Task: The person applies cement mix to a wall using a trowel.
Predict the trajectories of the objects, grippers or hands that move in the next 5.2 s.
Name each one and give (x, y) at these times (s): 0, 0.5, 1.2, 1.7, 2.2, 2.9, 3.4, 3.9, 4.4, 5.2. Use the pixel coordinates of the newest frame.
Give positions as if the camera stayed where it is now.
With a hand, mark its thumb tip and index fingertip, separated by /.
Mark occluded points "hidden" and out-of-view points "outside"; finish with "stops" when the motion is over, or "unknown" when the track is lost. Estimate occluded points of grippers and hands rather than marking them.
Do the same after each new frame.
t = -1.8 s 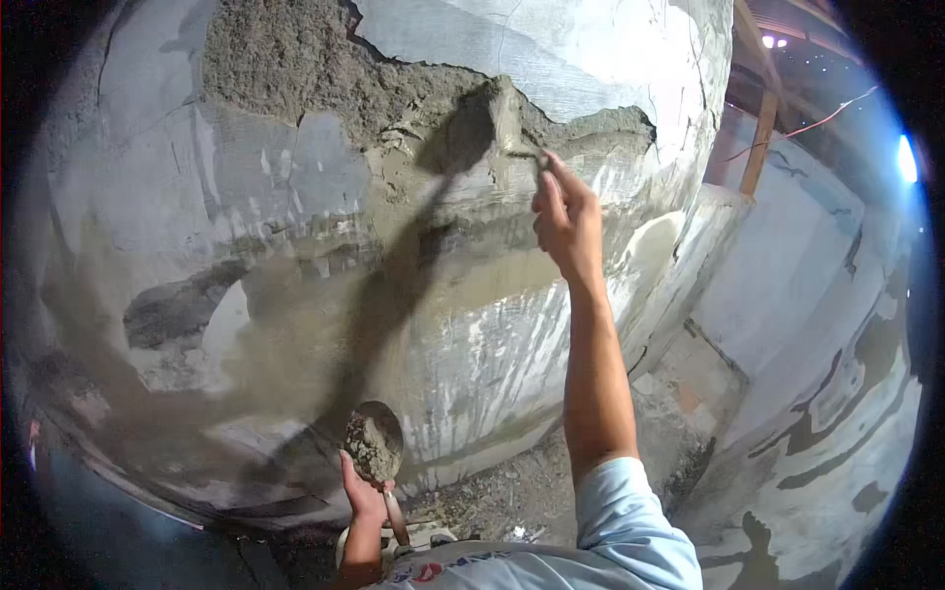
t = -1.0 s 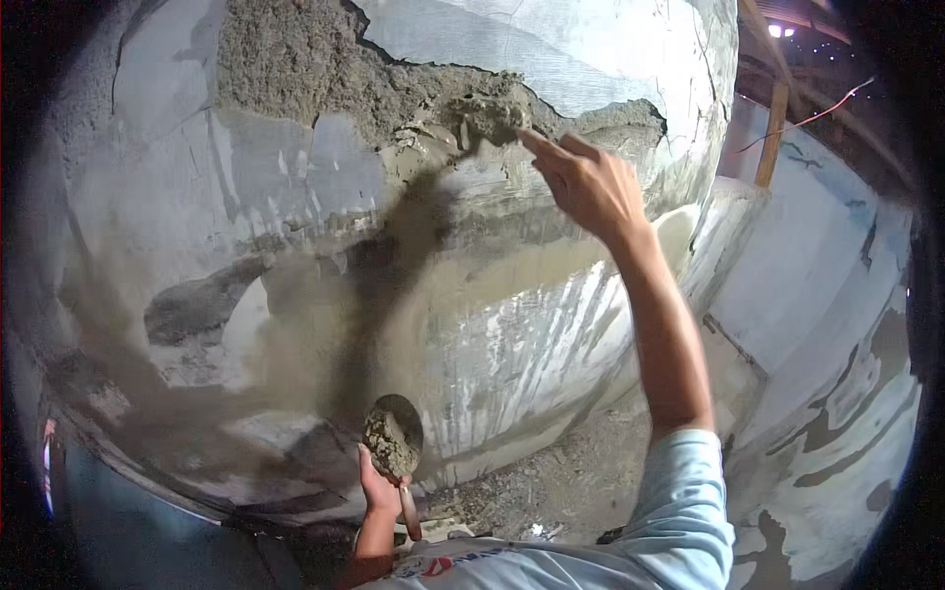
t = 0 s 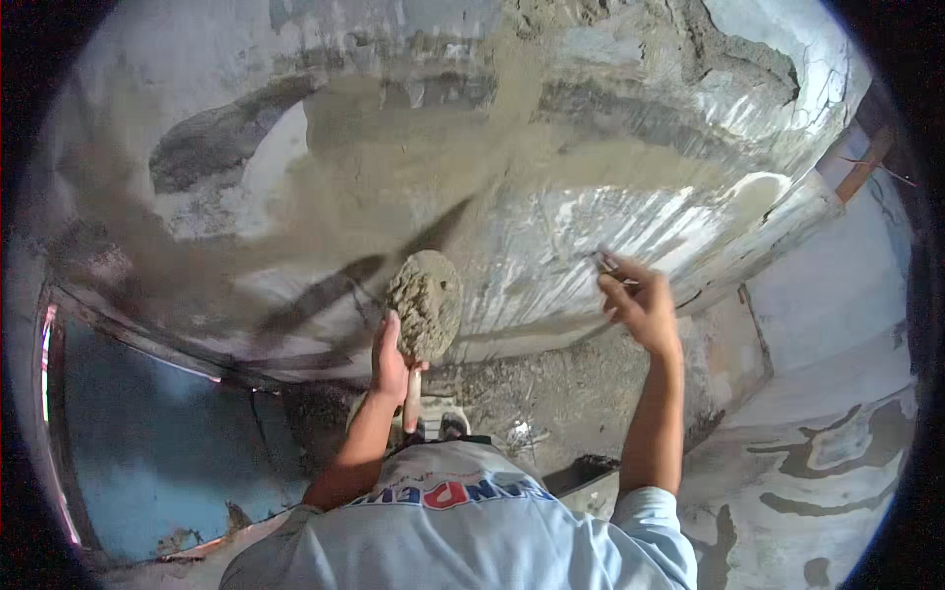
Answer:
small pointed trowel with wooden handle: (588, 249) (488, 321) (502, 327) (503, 313) (468, 302) (483, 292) (508, 306) (481, 364) (468, 358) (470, 326)
oval trowel loaded with cement mix: (424, 311) (425, 320) (441, 345) (437, 344) (455, 352) (429, 332) (431, 328) (428, 315) stops
left hand: (389, 314)/(412, 311) (402, 308)/(422, 315) (398, 330)/(429, 333) (399, 355)/(404, 355) (429, 375)/(427, 360) (389, 327)/(418, 327) (400, 334)/(425, 330) (417, 334)/(452, 324) (426, 329)/(442, 327) (390, 334)/(425, 313)
right hand: (604, 282)/(606, 261) (516, 350)/(505, 357) (521, 345)/(516, 360) (522, 323)/(530, 325) (489, 295)/(469, 287) (513, 290)/(510, 272) (523, 333)/(531, 337) (475, 392)/(471, 407) (457, 388)/(459, 390) (479, 344)/(483, 351)

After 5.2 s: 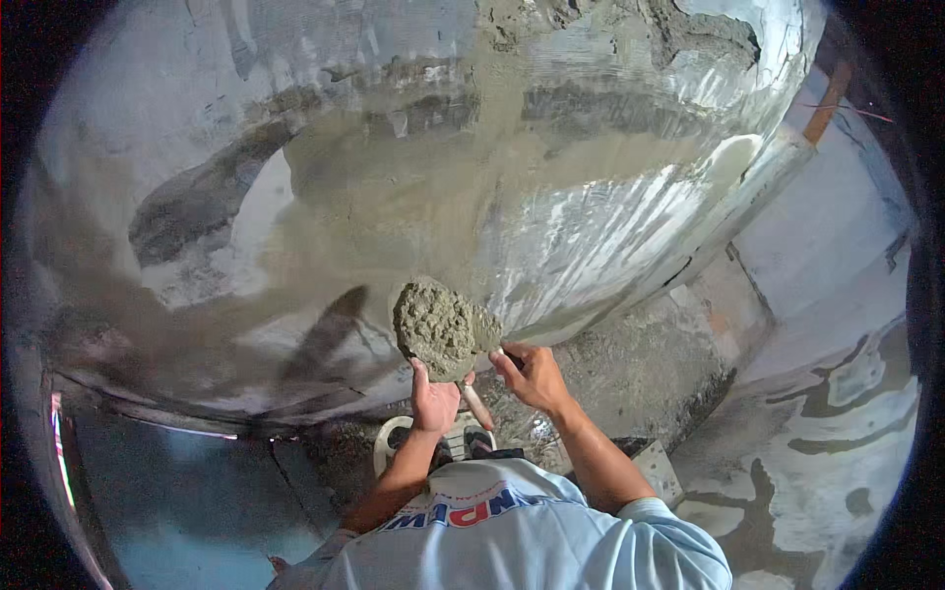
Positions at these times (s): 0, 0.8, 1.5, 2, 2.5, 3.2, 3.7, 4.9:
small pointed trowel with wooden handle: (484, 338) (484, 341) (555, 251) (664, 38) (658, 83) outside outside (669, 58)
oval trowel loaded with cement mix: (437, 333) (444, 344) (446, 331) (433, 339) (427, 343) (415, 339) (419, 339) (408, 346)
left hand: (407, 361)/(437, 334) (418, 365)/(446, 345) (410, 348)/(444, 330) (399, 362)/(432, 344) (397, 364)/(427, 344) (383, 360)/(418, 337) (388, 354)/(425, 336) (379, 365)/(410, 342)
right hand: (497, 354)/(501, 360) (502, 353)/(515, 378) (563, 296)/(532, 289) (683, 90)/(694, 66) (670, 134)/(679, 108) (630, 21)/(640, 7) (611, 8)/outside (664, 95)/(681, 83)

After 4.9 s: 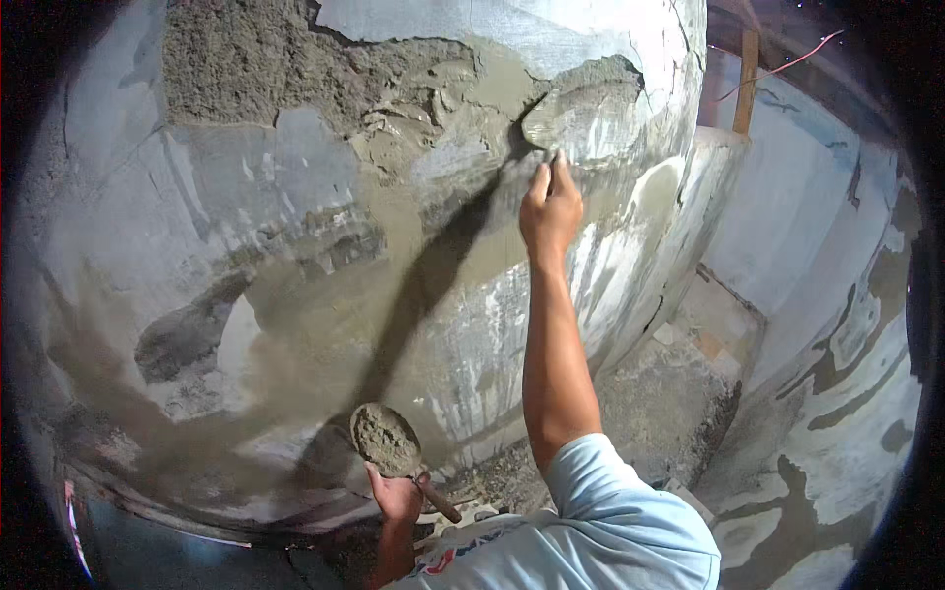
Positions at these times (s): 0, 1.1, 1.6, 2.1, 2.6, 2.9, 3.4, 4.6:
small pointed trowel with wooden handle: (543, 130) (479, 135) (486, 139) (540, 115) (467, 63) (553, 111) (534, 137) (358, 147)
right hand: (546, 168)/(562, 149) (502, 184)/(496, 160) (508, 187)/(513, 156) (552, 154)/(561, 129) (483, 102)/(489, 81) (556, 142)/(561, 124) (542, 173)/(553, 154) (392, 211)/(404, 165)

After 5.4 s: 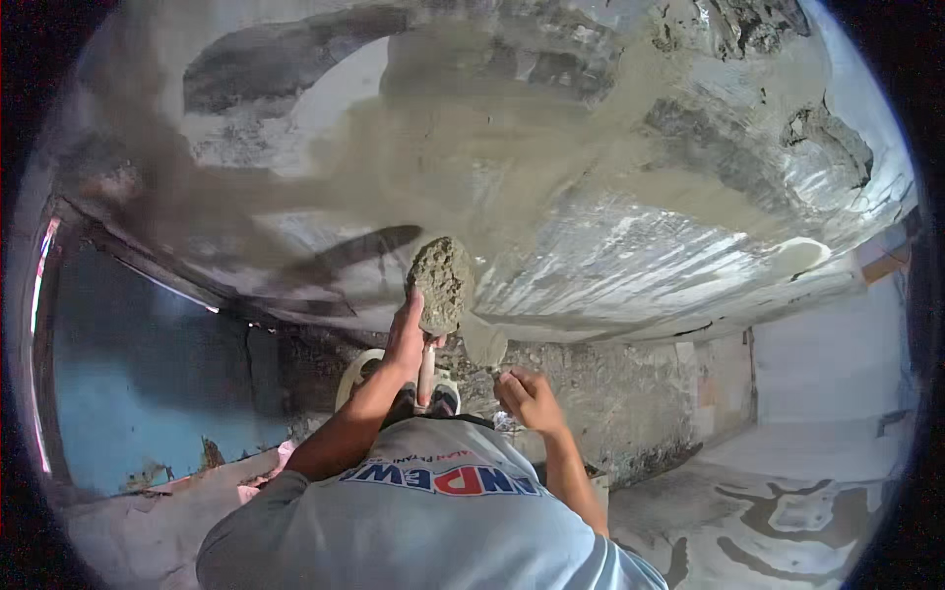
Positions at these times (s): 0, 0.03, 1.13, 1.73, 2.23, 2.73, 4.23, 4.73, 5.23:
small pointed trowel with wooden handle: (486, 348) (484, 346) (767, 192) (752, 151) (773, 132) (765, 150) (811, 163) (785, 161) (775, 176)
right hand: (506, 373)/(507, 394) (503, 371)/(503, 391) (740, 247)/(744, 218) (738, 207)/(764, 193) (750, 182)/(766, 166) (742, 203)/(767, 191) (777, 197)/(799, 187) (759, 206)/(788, 195) (758, 221)/(784, 205)

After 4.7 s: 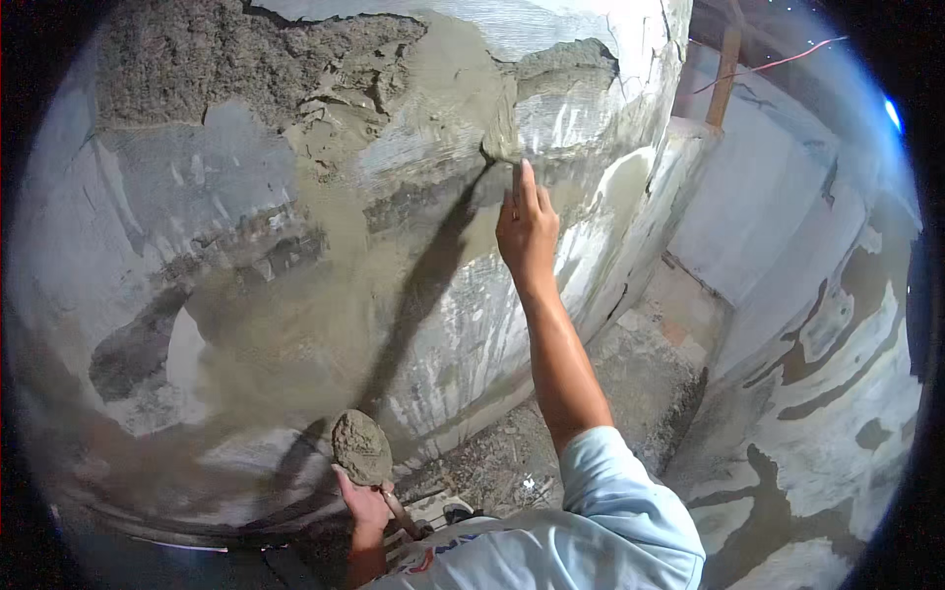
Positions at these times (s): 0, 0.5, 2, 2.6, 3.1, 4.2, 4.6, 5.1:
small pointed trowel with wooden handle: (502, 142) (507, 160) (470, 167) (500, 126) (467, 198) (380, 453) (388, 391) (535, 123)
oval trowel loaded with cement mix: (363, 451) (362, 456) (355, 451) (357, 452) (357, 440) (338, 443) stops
left hand: (330, 467)/(355, 449) (330, 472)/(358, 455) (326, 466)/(353, 450) (326, 467)/(355, 451) (324, 456)/(356, 441) (309, 449)/(345, 447) (300, 456)/(331, 445) (306, 455)/(333, 443)
right hand: (511, 197)/(525, 165) (524, 206)/(532, 174) (501, 215)/(507, 185) (516, 186)/(526, 157) (492, 248)/(500, 220) (403, 468)/(400, 479) (421, 435)/(401, 425) (536, 175)/(538, 158)

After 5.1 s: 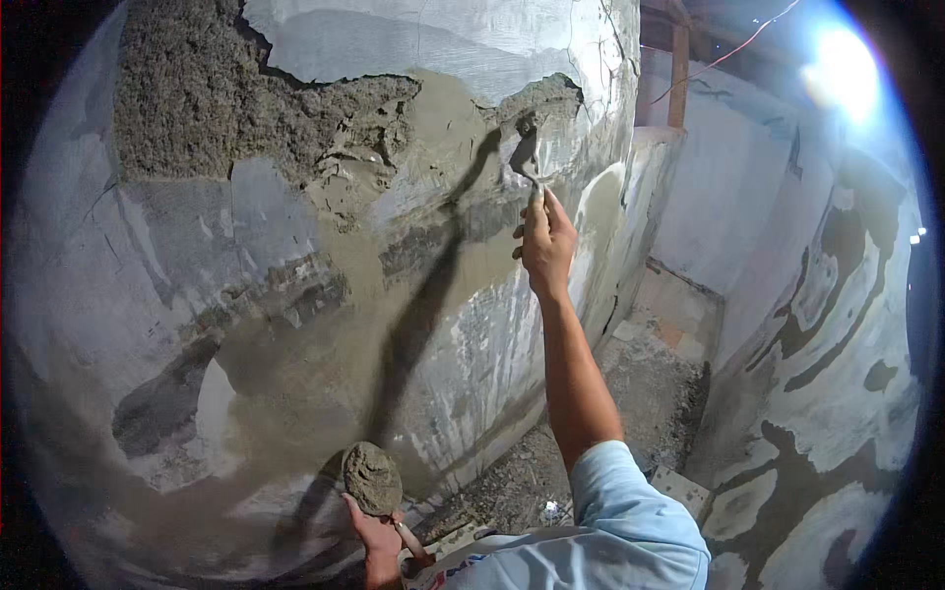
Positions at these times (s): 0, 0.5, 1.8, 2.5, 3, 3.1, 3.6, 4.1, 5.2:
small pointed trowel with wooden handle: (526, 159) (510, 184) (498, 143) (490, 99) (513, 86) (484, 106) (499, 96) (523, 89) (476, 162)
left hand: (342, 495)/(368, 481) (350, 484)/(375, 470) (356, 486)/(383, 471) (348, 505)/(372, 486) stops
right hand: (533, 207)/(532, 191) (540, 223)/(543, 203) (509, 193)/(518, 163) (507, 132)/(517, 149) (519, 122)/(531, 139) (514, 130)/(527, 145) (529, 125)/(536, 142) (541, 113)/(543, 132) (501, 183)/(503, 208)

